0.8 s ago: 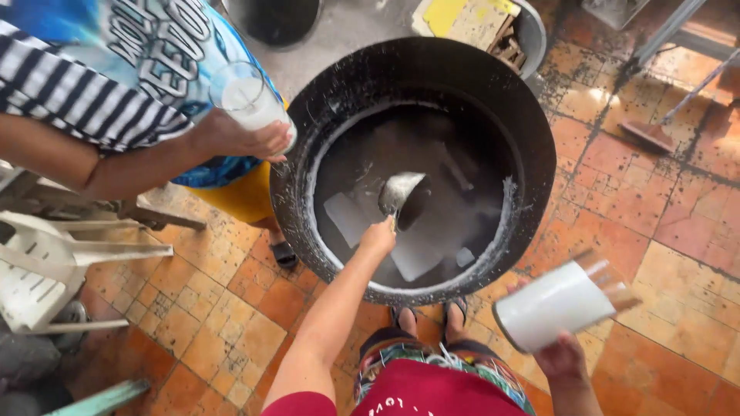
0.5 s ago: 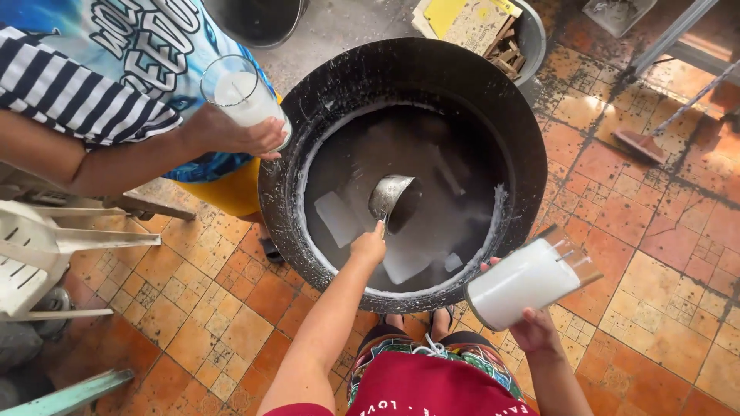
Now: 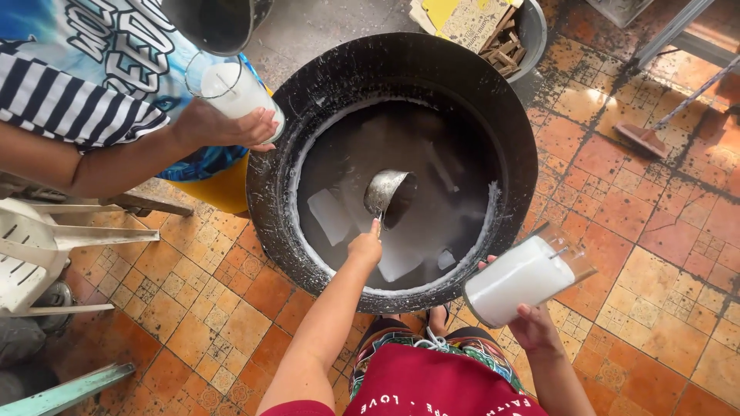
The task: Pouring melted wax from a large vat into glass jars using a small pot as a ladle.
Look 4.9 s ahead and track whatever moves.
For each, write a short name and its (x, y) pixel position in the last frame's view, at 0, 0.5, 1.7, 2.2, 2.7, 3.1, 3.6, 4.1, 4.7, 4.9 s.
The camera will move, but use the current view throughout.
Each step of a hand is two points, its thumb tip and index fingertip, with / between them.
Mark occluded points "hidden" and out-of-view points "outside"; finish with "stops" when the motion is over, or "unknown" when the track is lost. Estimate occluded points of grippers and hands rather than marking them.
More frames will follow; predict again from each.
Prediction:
small wax-coated metal saucepan: (390, 196) (396, 192) (329, 170) (347, 177) (345, 182) (346, 186) (351, 192) (353, 194) (351, 180) (342, 172)
glass jar with white candle: (524, 280) (528, 266) (418, 229) (421, 233) (418, 240) (417, 243) (416, 247) (418, 246) (422, 246) (424, 250)
left hand: (378, 240)/(374, 222) (373, 234)/(368, 218) (284, 381)/(262, 310) (294, 396)/(265, 327) (292, 402)/(262, 334) (290, 408)/(261, 342) (292, 410)/(263, 341) (290, 413)/(262, 348) (291, 398)/(271, 322) (285, 387)/(282, 316)
right hand: (521, 302)/(510, 253) (499, 294)/(514, 246) (394, 263)/(420, 209) (393, 267)/(417, 212) (392, 273)/(415, 215) (391, 277)/(412, 220) (391, 281)/(415, 221) (393, 281)/(413, 225) (396, 280)/(419, 224) (402, 280)/(428, 221)

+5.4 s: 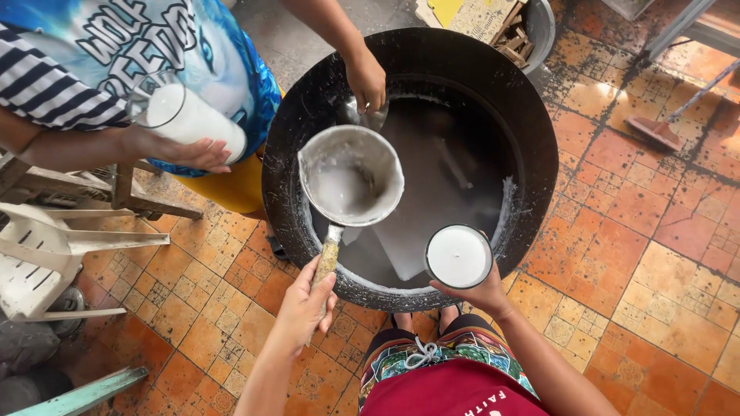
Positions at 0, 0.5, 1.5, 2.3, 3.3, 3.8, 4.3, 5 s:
small wax-coated metal saucepan: (350, 178) (373, 214) (369, 249) outside outside outside outside outside
glass jar with white candle: (459, 258) (455, 256) (488, 238) outside outside outside outside outside
left hand: (333, 277)/(327, 253) (343, 296)/(336, 266) (394, 352)/(377, 319) outside outside outside outside outside
right hand: (438, 285)/(468, 236) (427, 276)/(456, 224) (470, 279)/(475, 228) outside outside outside outside outside

